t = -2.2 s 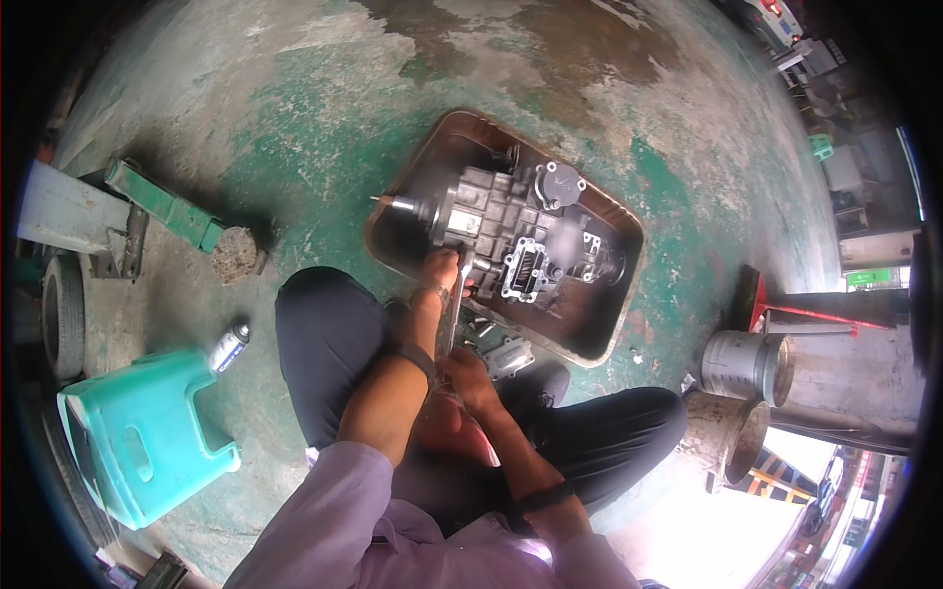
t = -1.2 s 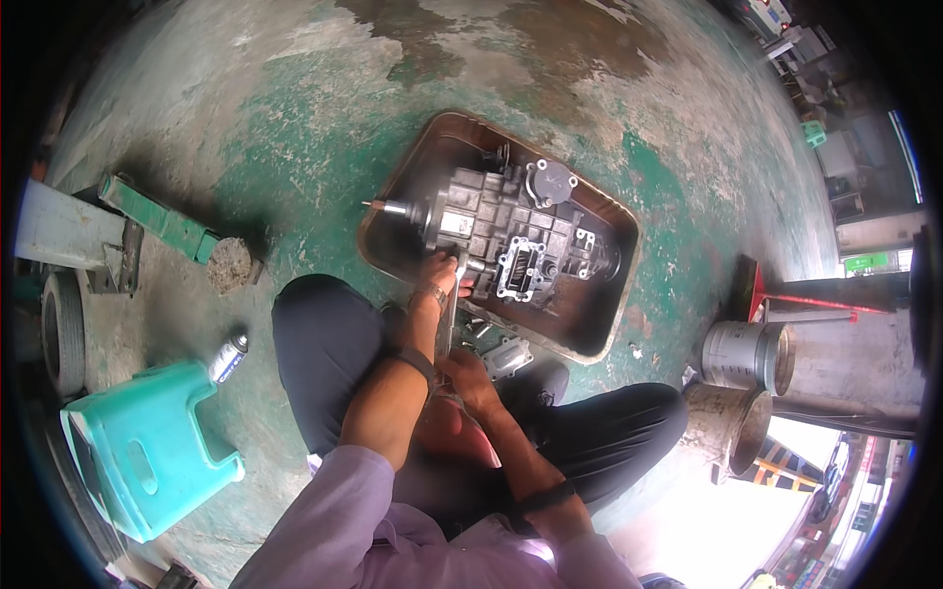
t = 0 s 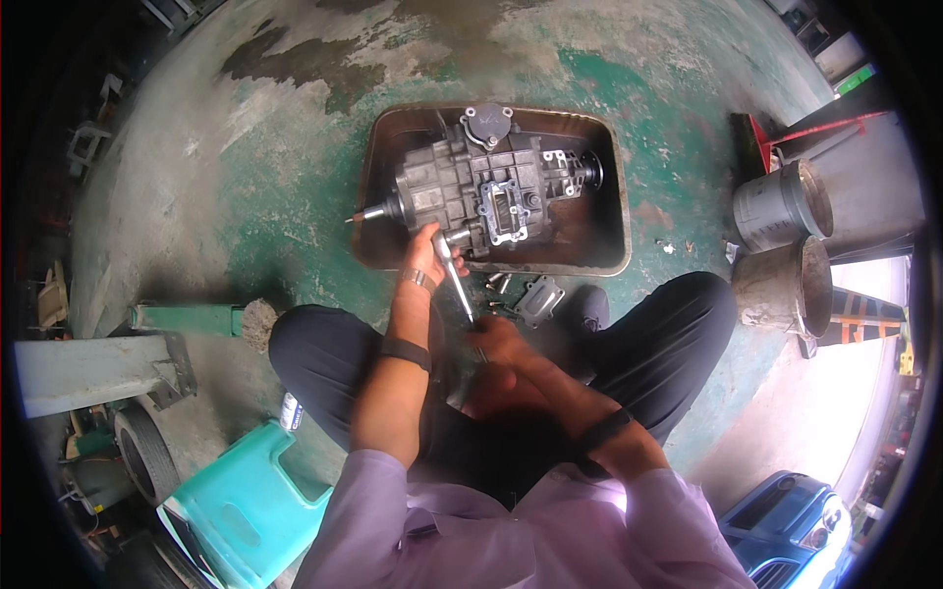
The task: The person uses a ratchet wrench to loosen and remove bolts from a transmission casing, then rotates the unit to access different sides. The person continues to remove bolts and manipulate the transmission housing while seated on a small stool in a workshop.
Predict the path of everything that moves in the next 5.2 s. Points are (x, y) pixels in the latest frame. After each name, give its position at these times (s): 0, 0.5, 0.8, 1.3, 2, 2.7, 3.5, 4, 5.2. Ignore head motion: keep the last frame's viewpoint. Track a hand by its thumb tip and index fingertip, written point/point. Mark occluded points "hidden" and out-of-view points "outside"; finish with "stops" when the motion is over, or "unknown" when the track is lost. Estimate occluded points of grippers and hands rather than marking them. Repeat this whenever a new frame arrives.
long chrome ratchet wrench: (460, 292) (500, 335) (525, 332) (535, 311) (515, 301) (518, 324) stops
chrome socket: (458, 236) (496, 278) (483, 284) hidden hidden hidden hidden hidden hidden
left hand: (437, 219)/(451, 229) (489, 268)/(495, 274) (484, 274)/(486, 284) (492, 303)/(487, 298) (487, 313)/(482, 311) (447, 246)/(441, 247) (447, 242)/(440, 237) (449, 237)/(439, 231) (449, 231)/(440, 228)
right hand: (468, 338)/(475, 336) (476, 320)/(478, 330) (501, 302)/(500, 313) (528, 285)/(526, 294) (500, 281)/(496, 290) (503, 294)/(500, 306) stops

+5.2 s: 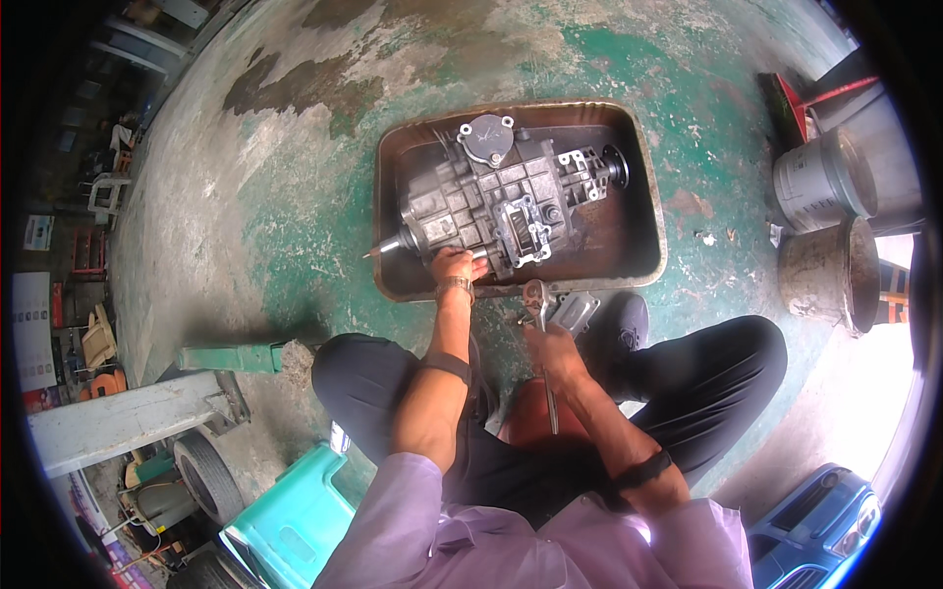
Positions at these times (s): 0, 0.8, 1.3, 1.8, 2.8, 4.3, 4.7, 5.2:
long chrome ratchet wrench: (545, 353) (544, 353) (533, 372) (554, 357) (562, 336) (559, 342) (554, 350) (565, 347)
chrome socket: (477, 253) (479, 254) (478, 253) (502, 314) hidden hidden hidden hidden
chrome socket: hidden hidden hidden hidden hidden (447, 234) (444, 254) (456, 257)
left hand: (471, 251)/(463, 248) (470, 249)/(464, 249) (473, 247)/(465, 251) (502, 303)/(497, 316) (540, 325)/(535, 319) (448, 256)/(452, 246) (435, 251)/(438, 237) (446, 249)/(446, 249)
right hand: (527, 327)/(528, 336) (526, 329)/(526, 337) (510, 347)/(512, 357) (544, 319)/(546, 327) (558, 306)/(550, 308) (536, 324)/(535, 328) (530, 332)/(526, 335) (549, 316)/(550, 323)

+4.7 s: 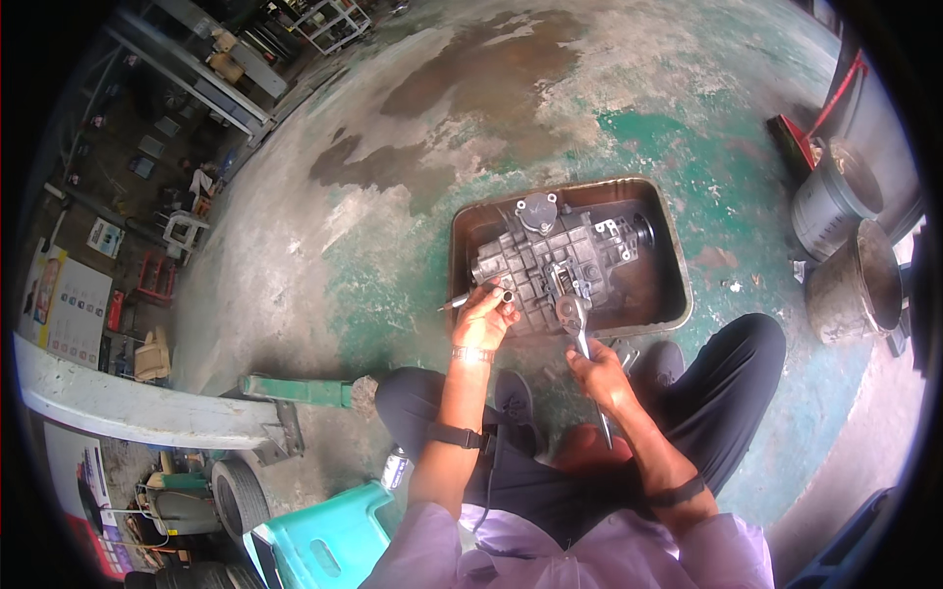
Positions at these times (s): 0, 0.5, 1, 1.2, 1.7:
chrome socket: (504, 293) (515, 312) (526, 315) stops
left hand: (497, 290)/(500, 280) (507, 305)/(507, 306) (513, 310)/(513, 314) (514, 309)/(518, 315) (515, 309)/(522, 324)
right hand: (569, 353)/(567, 357) (587, 347)/(588, 353) stops

